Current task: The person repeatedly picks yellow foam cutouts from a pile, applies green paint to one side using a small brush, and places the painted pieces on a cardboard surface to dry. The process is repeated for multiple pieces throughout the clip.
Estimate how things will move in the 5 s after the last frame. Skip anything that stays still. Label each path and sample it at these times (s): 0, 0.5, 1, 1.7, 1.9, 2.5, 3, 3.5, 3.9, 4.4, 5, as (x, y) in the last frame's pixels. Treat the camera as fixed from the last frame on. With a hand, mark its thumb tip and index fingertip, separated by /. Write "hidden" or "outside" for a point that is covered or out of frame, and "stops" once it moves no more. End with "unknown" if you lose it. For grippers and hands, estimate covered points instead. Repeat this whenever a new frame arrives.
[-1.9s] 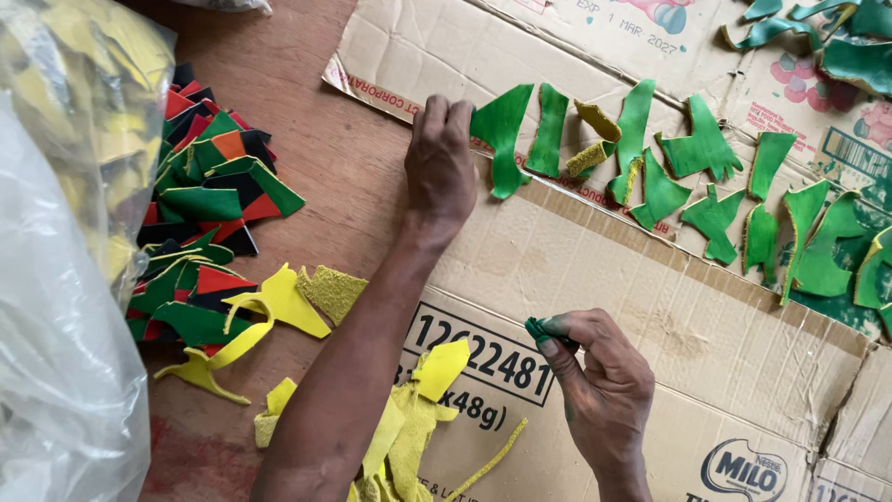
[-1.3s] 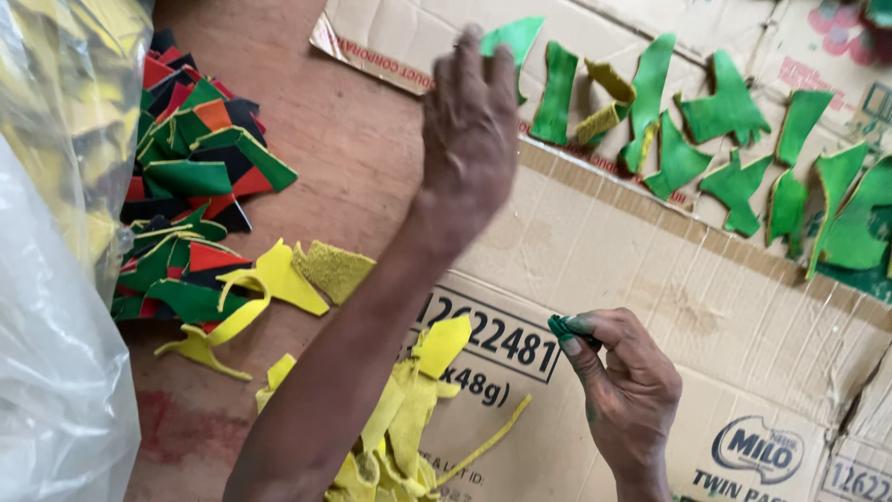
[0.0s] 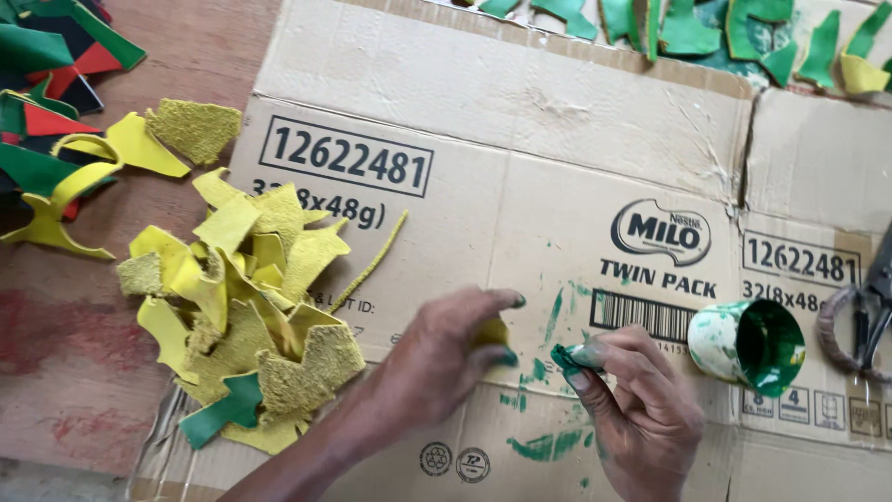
small green-stained paint dauber: (566, 358) (596, 410) (645, 434) (612, 433) (618, 434) (656, 434) (563, 476) (600, 449) (568, 415) (562, 385) (566, 436)
leaf-shaped yellow foam cutout with a thin tail: (491, 333) (522, 379) (557, 404) (553, 377) (542, 400) (509, 470) (516, 472) (544, 429) (560, 411) (550, 411) (551, 436)
left hand: (507, 348)/(513, 311) (533, 382)/(527, 367) (537, 416)/(554, 390) (581, 424)/(571, 349) (604, 377)/(595, 303) (589, 392)/(556, 381) (545, 363)/(538, 360) (522, 472)/(529, 412) (530, 433)/(548, 389) (510, 448)/(534, 410) (576, 367)/(571, 385)
right hand: (566, 371)/(578, 346) (597, 420)/(612, 408) (646, 445)/(665, 435) (611, 444)/(628, 434) (619, 446)/(636, 436) (661, 444)/(677, 431) (579, 484)/(570, 459) (615, 466)/(617, 439) (578, 429)/(581, 416) (576, 395)/(576, 381) (576, 449)/(572, 429)

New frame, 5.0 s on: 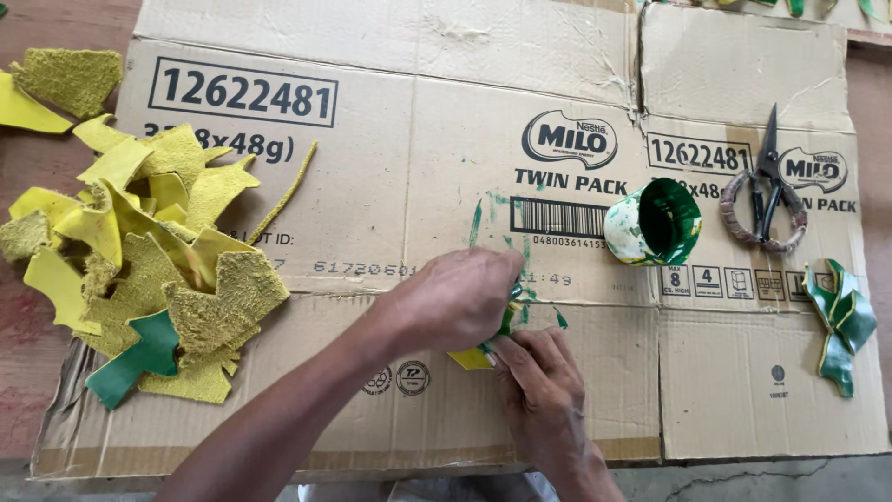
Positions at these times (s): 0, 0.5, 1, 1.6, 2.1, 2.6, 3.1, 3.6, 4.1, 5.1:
small green-stained paint dauber: (491, 347) (489, 344) (470, 304) (458, 344) (453, 359) (470, 369) (486, 371) (478, 353) (486, 306) (474, 338)
leaf-shaped yellow foam cutout with a thin tail: (477, 351) (483, 330) (467, 340) (474, 322) (478, 319) (473, 327) (479, 326) (479, 320) (467, 320) (460, 320)
left hand: (493, 279)/(492, 301) (460, 258)/(462, 250) (434, 371)/(450, 343) (431, 370)/(433, 348) (419, 357)/(423, 330) (428, 363)/(443, 328) (438, 362)/(448, 332) (439, 359)/(445, 338) (432, 352)/(435, 341) (431, 354)/(427, 347)
right hand: (503, 360)/(494, 337) (500, 356)/(500, 338) (483, 317)/(477, 300) (479, 355)/(466, 335) (492, 379)/(459, 350) (511, 386)/(475, 360) (513, 374)/(491, 361) (482, 364)/(484, 349) (495, 315)/(491, 303) (482, 337)/(473, 328)

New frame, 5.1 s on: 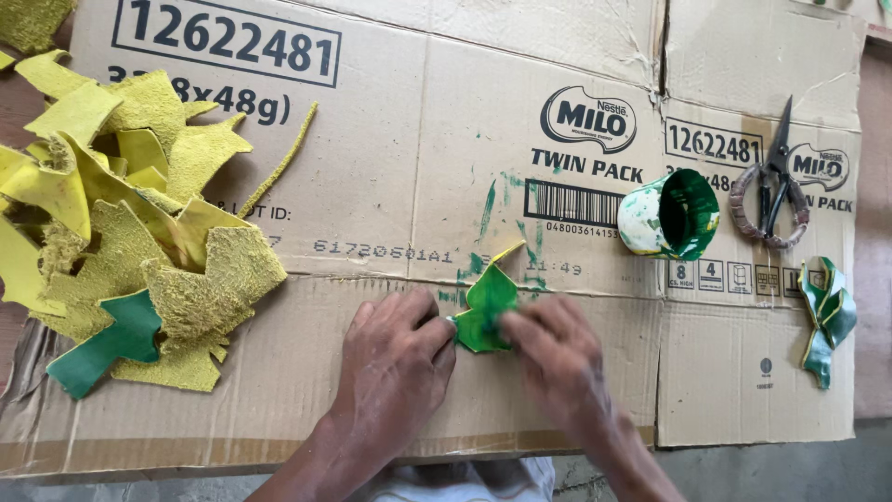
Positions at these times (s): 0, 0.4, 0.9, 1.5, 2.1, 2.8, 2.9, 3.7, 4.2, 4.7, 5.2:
small green-stained paint dauber: (495, 326) (495, 295) (468, 335) (523, 449) (516, 433) (564, 343) (569, 340) (873, 119) (818, 71) (793, 56) (804, 45)
leaf-shaped yellow foam cutout with a thin tail: (485, 310) (484, 315) (494, 304) (497, 348) (506, 351) (563, 238) (571, 225) outside (815, 40) (805, 23) (797, 20)
left hand: (452, 344)/(449, 337) (452, 350)/(451, 340) (438, 348)/(447, 335) (414, 359)/(499, 306) (486, 386)/(499, 308) (521, 302)/(529, 223) (526, 293)/(534, 213) (815, 98)/(838, 58) (747, 88)/(751, 57) (736, 85)/(741, 34) (738, 87)/(752, 34)
right hand: (503, 325)/(496, 316) (495, 298)/(492, 287) (483, 351)/(476, 330) (525, 450)/(538, 438) (519, 432)/(528, 417) (566, 351)/(585, 330) (569, 350)/(588, 329) (890, 124)/(887, 117) (824, 69)/(823, 68) (796, 57)/(800, 54) (806, 46)/(810, 41)

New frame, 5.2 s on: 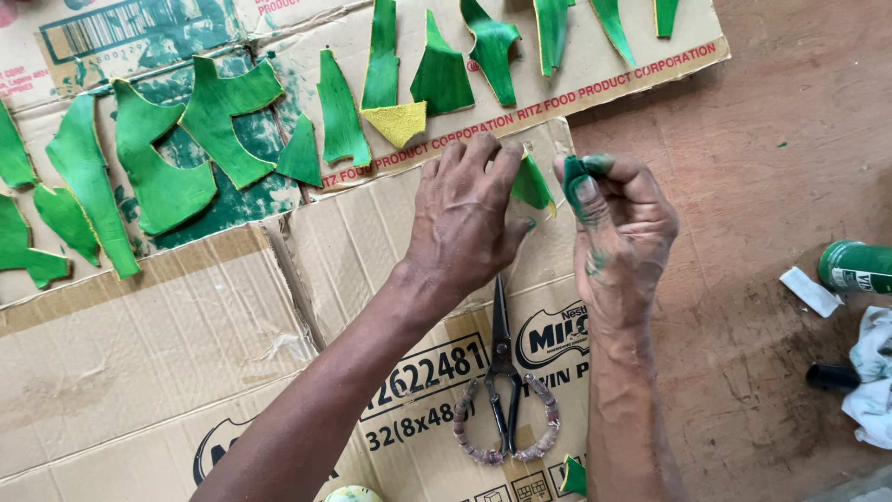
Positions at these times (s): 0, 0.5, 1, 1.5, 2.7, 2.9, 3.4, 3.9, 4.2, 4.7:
small green-stained paint dauber: (577, 179) (618, 207) (630, 254) outside outside outside outside outside outside outside
leaf-shaped yellow foam cutout with a thin tail: (531, 183) (550, 171) (563, 217) stops
left hand: (523, 226)/(517, 147) (545, 206)/(534, 132) (526, 254)/(523, 173) outside/(314, 492) outside outside outside outside outside outside
right hand: (579, 183)/(589, 163) (624, 206)/(633, 187) (635, 256)/(640, 243) outside outside outside outside outside outside outside

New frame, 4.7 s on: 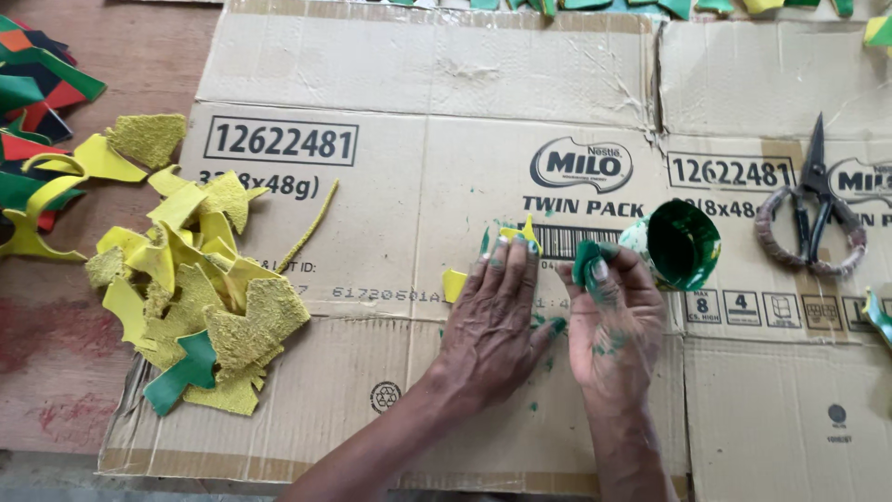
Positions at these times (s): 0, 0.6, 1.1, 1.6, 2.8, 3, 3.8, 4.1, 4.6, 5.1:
small green-stained paint dauber: (588, 261) (525, 281) (524, 287) (528, 286) (545, 272) (542, 272) (527, 293) (528, 291) stops
long curved yellow foam cutout: (510, 244) (495, 313) (481, 325) (486, 332) (472, 297) (470, 299) (470, 293) (481, 275) (494, 266) (495, 265)
left hand: (553, 322)/(526, 247) (502, 398)/(480, 323) (465, 365)/(433, 296) (474, 451)/(480, 424) (522, 385)/(506, 317) (515, 398)/(510, 331) (485, 367)/(465, 299) (494, 330)/(474, 271) (489, 277)/(490, 217) (514, 181)/(492, 144)
right hand: (603, 274)/(610, 253) (535, 289)/(533, 272) (530, 293)/(529, 277) (537, 289)/(537, 274) (554, 280)/(556, 266) (552, 279)/(551, 266) (536, 296)/(532, 285) (537, 294)/(533, 283) stops

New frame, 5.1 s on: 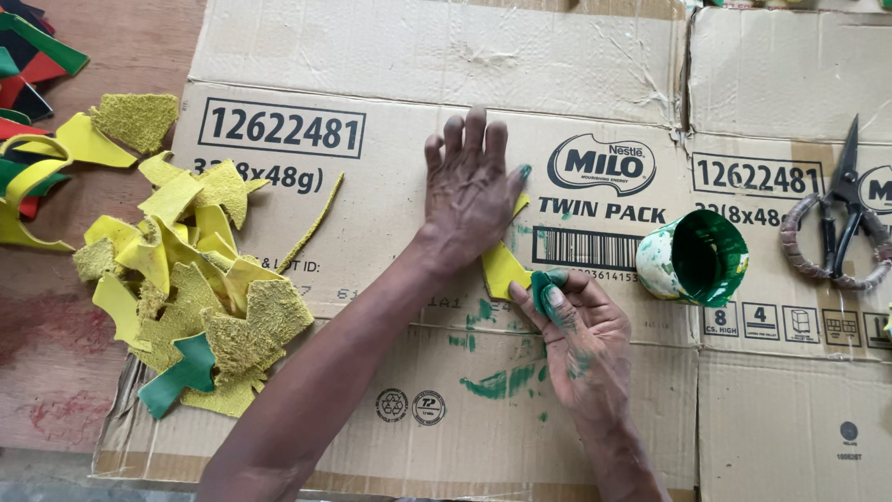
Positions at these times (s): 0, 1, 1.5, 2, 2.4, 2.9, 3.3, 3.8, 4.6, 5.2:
small green-stained paint dauber: (544, 291) (551, 301) (505, 305) (503, 291) (485, 332) (485, 342) (518, 289) (483, 341) (503, 375) (493, 365)
long curved yellow foam cutout: (502, 261) (507, 357) (502, 357) (500, 356) (499, 328) (498, 331) (496, 344) (496, 355) (491, 344) (495, 347)
left hand: (522, 172)/(500, 131) (484, 373)/(498, 318) (492, 394)/(484, 342) (484, 404)/(483, 353) (486, 403)/(485, 352) (488, 403)/(489, 370) (490, 402)/(488, 373) (450, 345)/(484, 321) (468, 337)/(511, 300) (466, 338)/(517, 303)
right hand: (554, 295)/(548, 281) (560, 314)/(561, 297) (517, 312)/(511, 302) (510, 297)/(510, 286) (490, 337)/(490, 326) (499, 350)/(488, 336) (523, 294)/(528, 278) (505, 354)/(485, 331) (534, 392)/(507, 373) (523, 377)/(491, 360)

